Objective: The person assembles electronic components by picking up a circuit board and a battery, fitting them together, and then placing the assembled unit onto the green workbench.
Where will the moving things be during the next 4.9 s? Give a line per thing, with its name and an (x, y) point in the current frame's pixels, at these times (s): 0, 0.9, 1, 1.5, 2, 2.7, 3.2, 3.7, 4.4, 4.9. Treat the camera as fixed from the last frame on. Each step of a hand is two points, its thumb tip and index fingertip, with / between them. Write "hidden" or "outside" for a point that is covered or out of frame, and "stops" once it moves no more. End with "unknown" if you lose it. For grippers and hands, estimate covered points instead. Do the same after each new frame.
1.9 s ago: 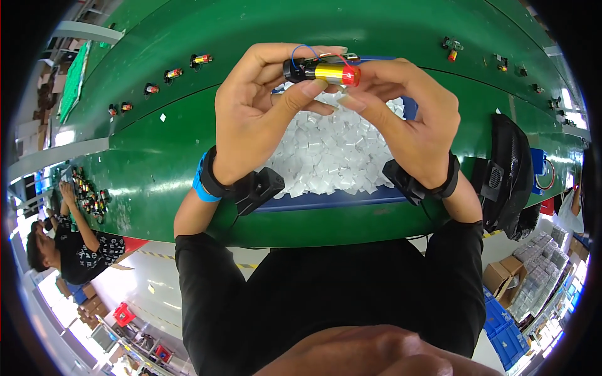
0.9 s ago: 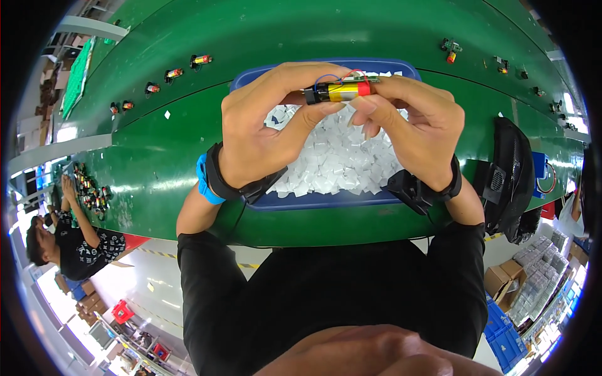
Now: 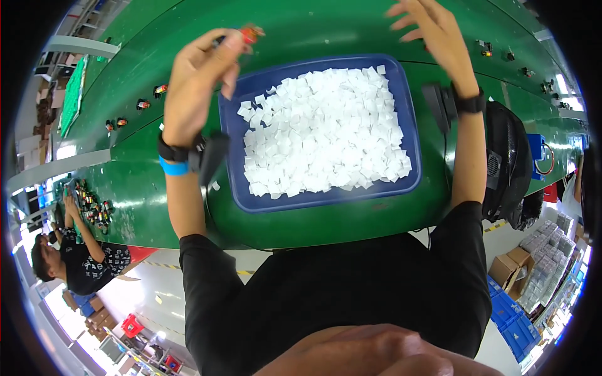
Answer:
battery and circuit board assembly: (241, 38) (205, 64) stops
battery and circuit board assembly: (385, 44) (313, 68) (318, 66) (323, 64) (313, 77) (309, 68) (320, 73) (325, 83) (337, 90) (328, 88)
left hand: (246, 30)/(257, 42) (303, 82)/(302, 56) (305, 79)/(304, 63) (311, 87)/(311, 78) (298, 63)/(308, 69) (302, 75)/(295, 65) (304, 69)/(303, 66) (317, 84)/(311, 70) (322, 112)/(323, 73) (326, 113)/(311, 66)
right hand: (408, 12)/(406, 7) (338, 76)/(332, 66) (340, 76)/(336, 68) (350, 76)/(346, 68) (353, 86)/(344, 81) (333, 83)/(337, 74) (356, 46)/(343, 26) (337, 86)/(328, 61) (352, 109)/(353, 80) (351, 100)/(348, 81)

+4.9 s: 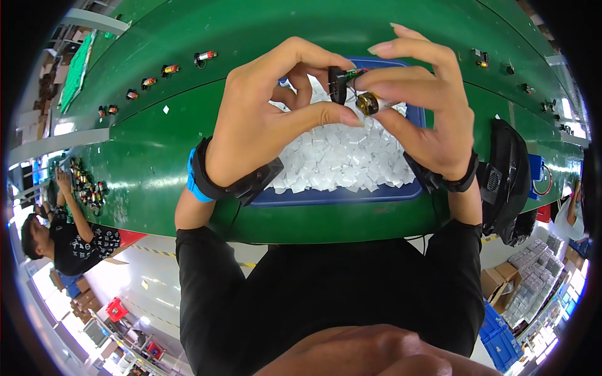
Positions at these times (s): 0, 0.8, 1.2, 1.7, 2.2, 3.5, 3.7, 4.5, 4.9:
battery and circuit board assembly: (354, 90) (356, 89) (355, 85) (358, 81) (358, 74) (354, 64) (356, 63) (210, 47) (210, 47)
battery and circuit board assembly: (481, 58) (481, 58) (481, 58) (481, 58) (481, 58) (481, 58) (481, 58) (453, 32) (342, 67)
left hand: (350, 114)/(341, 67) (340, 90)/(357, 71) (341, 94)/(358, 72) (353, 95)/(355, 72) (352, 95)/(350, 53) (338, 65)/(358, 68) (336, 65)/(356, 73) (224, 17)/(220, 8) (336, 77)/(325, 59)
right hand: (373, 104)/(377, 86) (370, 103)/(370, 78) (372, 95)/(373, 73) (375, 85)/(379, 63) (368, 89)/(373, 66) (355, 90)/(360, 78) (355, 87)/(360, 75) (459, 26)/(458, 24) (350, 48)/(326, 32)

